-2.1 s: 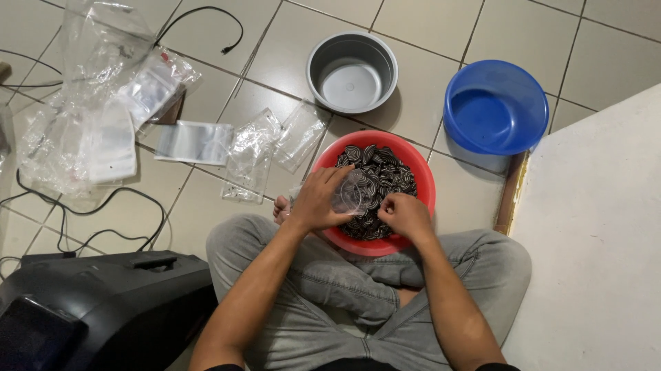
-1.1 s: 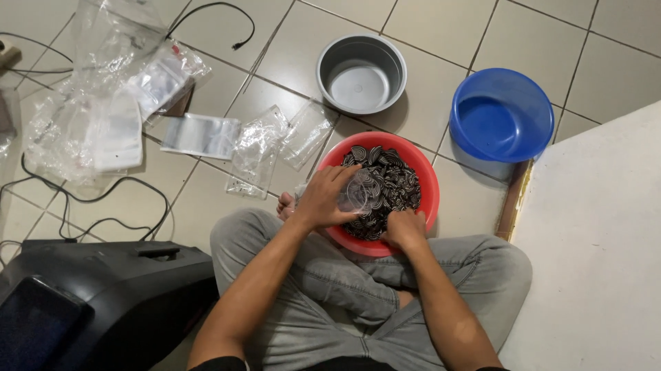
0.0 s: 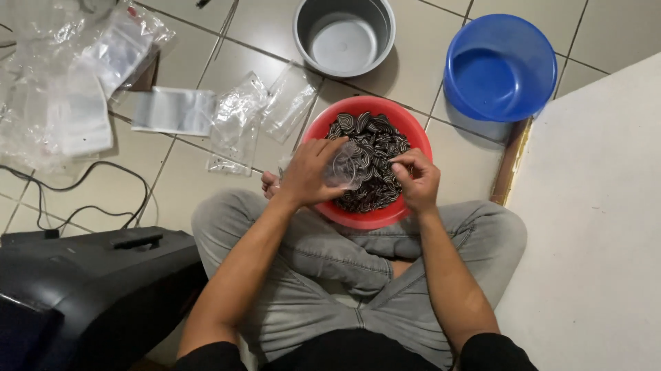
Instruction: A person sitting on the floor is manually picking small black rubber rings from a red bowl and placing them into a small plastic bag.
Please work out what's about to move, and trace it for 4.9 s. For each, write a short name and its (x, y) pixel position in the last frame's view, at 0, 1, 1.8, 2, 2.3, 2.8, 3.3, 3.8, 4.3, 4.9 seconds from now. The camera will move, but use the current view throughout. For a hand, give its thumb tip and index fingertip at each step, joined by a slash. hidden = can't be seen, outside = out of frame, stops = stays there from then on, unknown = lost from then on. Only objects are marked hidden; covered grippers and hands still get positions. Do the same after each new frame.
right hand: (394, 165)/(391, 162) (381, 202)/(389, 198) (372, 173)/(371, 165) (380, 183)/(382, 182) (378, 204)/(387, 197) (375, 206)/(385, 202) (378, 204)/(386, 201) (379, 201)/(385, 200) (369, 180)/(367, 172) (378, 204)/(385, 199)

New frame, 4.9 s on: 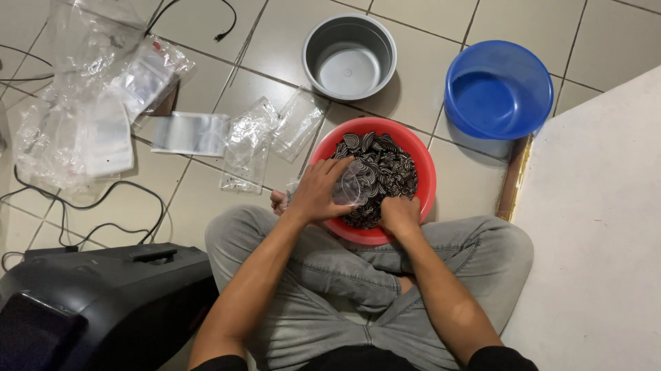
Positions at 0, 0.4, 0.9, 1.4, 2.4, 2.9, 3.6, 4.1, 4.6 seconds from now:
small clear plastic bag: (348, 185) (349, 186) (350, 188) (350, 187) (286, 140) (327, 166) (338, 174) (353, 186) (344, 177)
left hand: (356, 211)/(352, 157) (354, 209)/(353, 158) (354, 211)/(356, 163) (354, 212)/(356, 160) (309, 163)/(293, 109) (335, 186)/(333, 138) (346, 197)/(348, 146) (347, 211)/(361, 163) (348, 203)/(352, 150)
right hand: (384, 219)/(391, 215) (381, 211)/(383, 212) (371, 196)/(371, 188) (378, 188)/(376, 177) (393, 202)/(394, 190) (394, 217)/(402, 212) (385, 216)/(392, 216) (370, 193)/(370, 185) (383, 229)/(391, 222)

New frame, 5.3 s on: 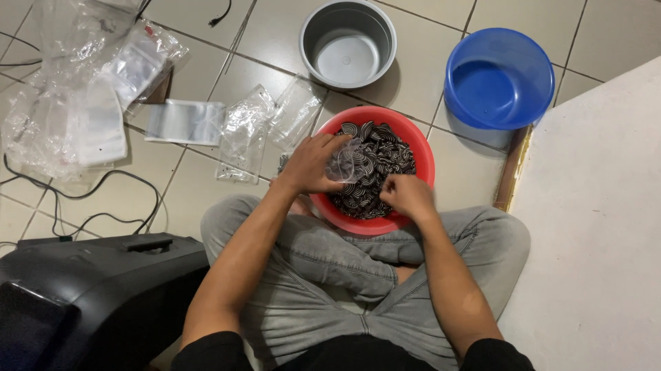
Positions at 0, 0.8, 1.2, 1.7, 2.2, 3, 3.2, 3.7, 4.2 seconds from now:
right hand: (385, 197)/(388, 196) (385, 214)/(395, 210) (384, 213)/(390, 208) (378, 177)/(377, 171) (380, 217)/(388, 214) (382, 195)/(387, 191) (372, 181)/(373, 176) (378, 219)/(386, 215) (376, 216)/(386, 211)

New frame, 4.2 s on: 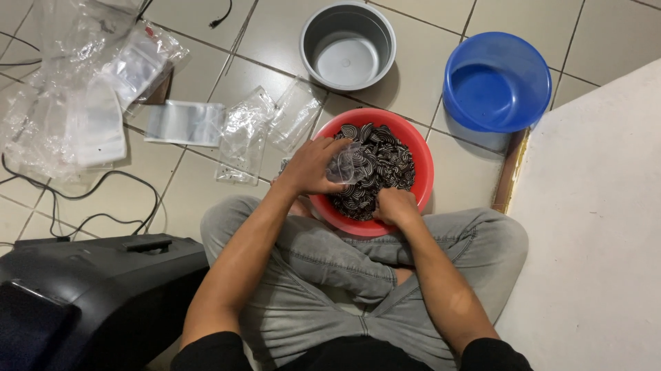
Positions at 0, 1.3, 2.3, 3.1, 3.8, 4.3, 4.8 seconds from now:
right hand: (376, 217)/(386, 212) (375, 199)/(376, 195) (377, 211)/(382, 210) (374, 177)/(373, 171) (375, 202)/(380, 196) stops

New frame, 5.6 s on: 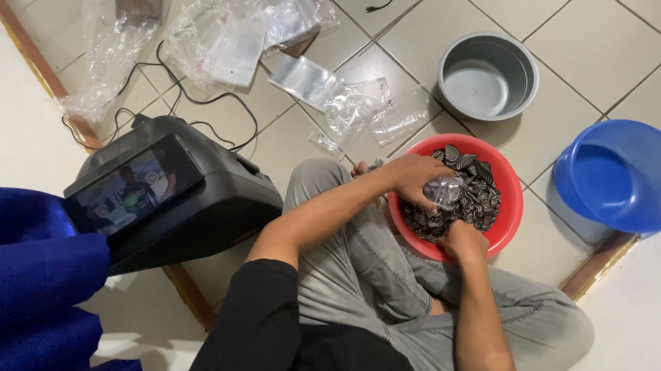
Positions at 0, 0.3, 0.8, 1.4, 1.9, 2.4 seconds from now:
right hand: (441, 243)/(449, 241) (439, 243)/(447, 243) (446, 232)/(448, 230) (441, 248)/(452, 251) (443, 241)/(451, 244) (452, 210)/(455, 203)

